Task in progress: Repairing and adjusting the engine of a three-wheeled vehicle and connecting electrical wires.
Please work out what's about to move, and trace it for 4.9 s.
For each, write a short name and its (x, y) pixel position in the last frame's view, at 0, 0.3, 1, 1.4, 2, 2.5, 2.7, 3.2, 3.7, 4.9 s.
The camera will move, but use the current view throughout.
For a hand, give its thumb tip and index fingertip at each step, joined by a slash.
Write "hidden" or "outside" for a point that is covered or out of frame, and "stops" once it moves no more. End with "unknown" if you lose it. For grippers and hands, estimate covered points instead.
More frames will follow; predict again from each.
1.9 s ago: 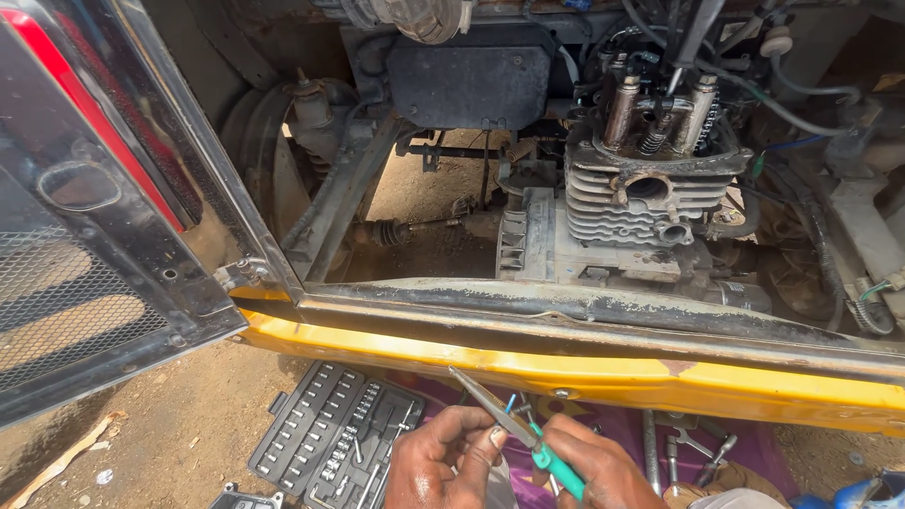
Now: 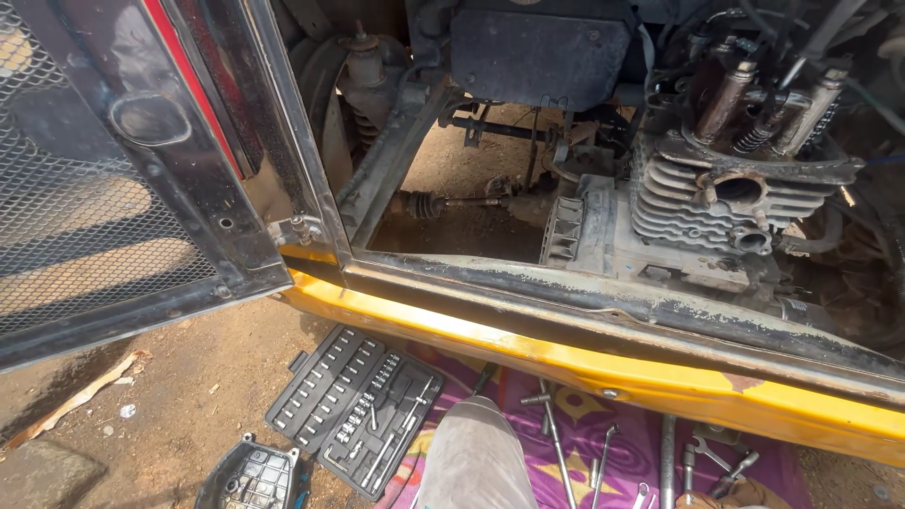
green-handled needle-nose pliers: hidden hidden (695, 475) (786, 479) (759, 425) (726, 413) (722, 443) (656, 449) (653, 448) (647, 442)
blue electrical wire: hidden hidden (336, 462) (406, 470) (605, 444) (618, 439) (597, 416) (597, 444) (588, 444) (580, 449)

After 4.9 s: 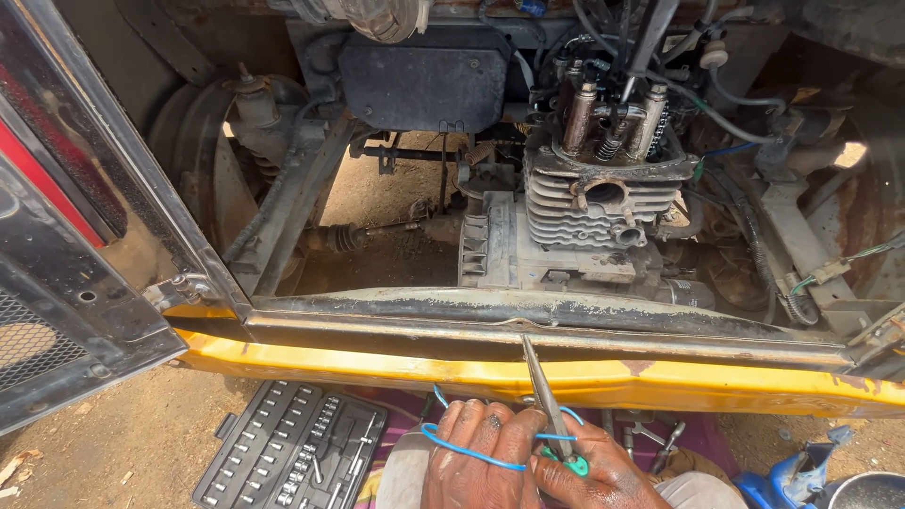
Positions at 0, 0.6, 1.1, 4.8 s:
blue electrical wire: (495, 461) (497, 447) (493, 459) outside
left hand: (530, 455)/(533, 412) (538, 456)/(549, 448) (529, 455)/(531, 425) unknown
right hand: (535, 456)/(520, 418) (584, 475)/(549, 417) (538, 463)/(529, 413) outside

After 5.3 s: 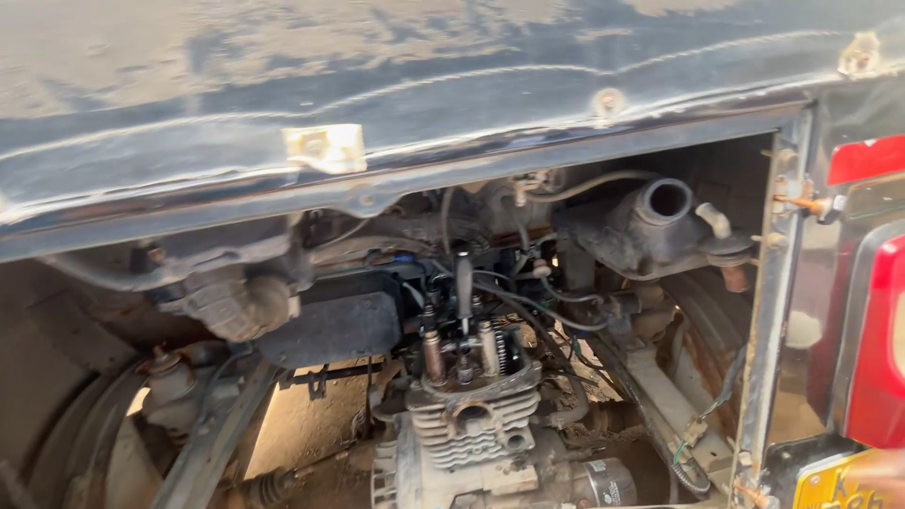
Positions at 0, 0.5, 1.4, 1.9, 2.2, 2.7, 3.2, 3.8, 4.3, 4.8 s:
blue electrical wire: (622, 417) (547, 339) (522, 436) (528, 431) (536, 430) (521, 440) (524, 441) (514, 442) (513, 440) (501, 446)
right hand: (746, 462)/(742, 417) (578, 346)/(550, 321) (522, 334)/(519, 336) (517, 348)/(510, 344) (523, 347)/(512, 341) (511, 357)/(517, 362) (512, 350)/(514, 351) (529, 355)/(520, 355) (527, 342)/(525, 345) (515, 355)/(516, 355)

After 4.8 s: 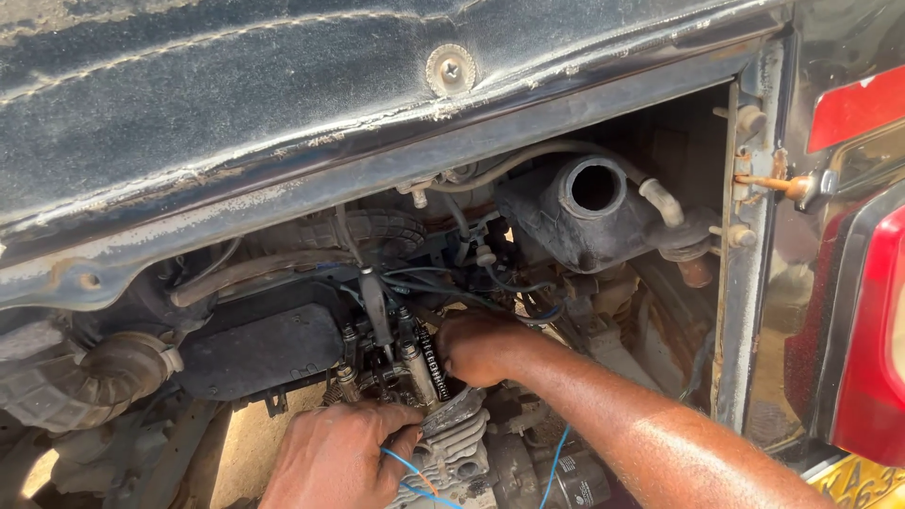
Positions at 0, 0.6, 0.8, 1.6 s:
blue electrical wire: (438, 496) (448, 469) stops
left hand: (412, 432)/(418, 413) (452, 387)/(449, 362) (440, 381)/(443, 340) (451, 389)/(472, 338)

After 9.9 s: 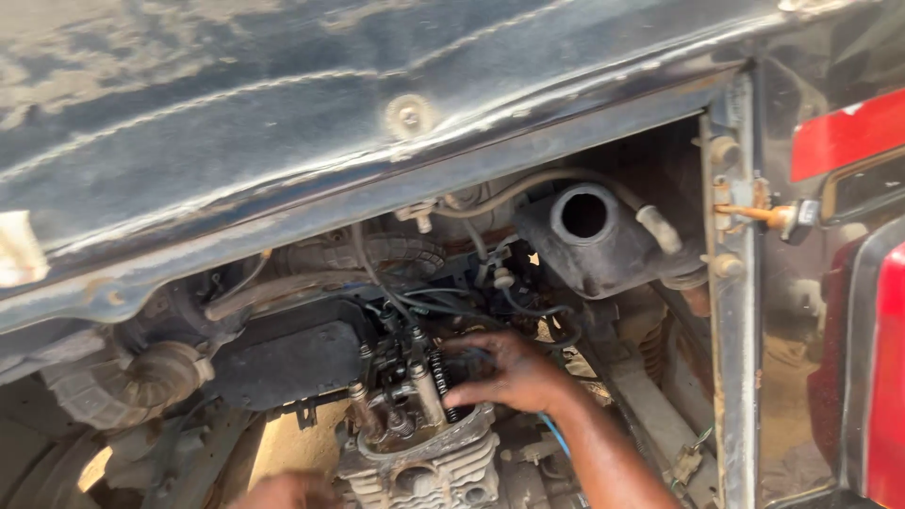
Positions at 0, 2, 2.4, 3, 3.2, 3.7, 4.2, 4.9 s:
green-handled needle-nose pliers: hidden hidden outside (445, 397) (453, 386) (468, 363) (457, 336) (462, 346)
left hand: (344, 498)/(333, 494) outside (384, 388)/(399, 335) (418, 368)/(422, 348) (426, 367)/(421, 346) (411, 349)/(424, 330) (417, 343)/(436, 320) (416, 356)/(427, 333)

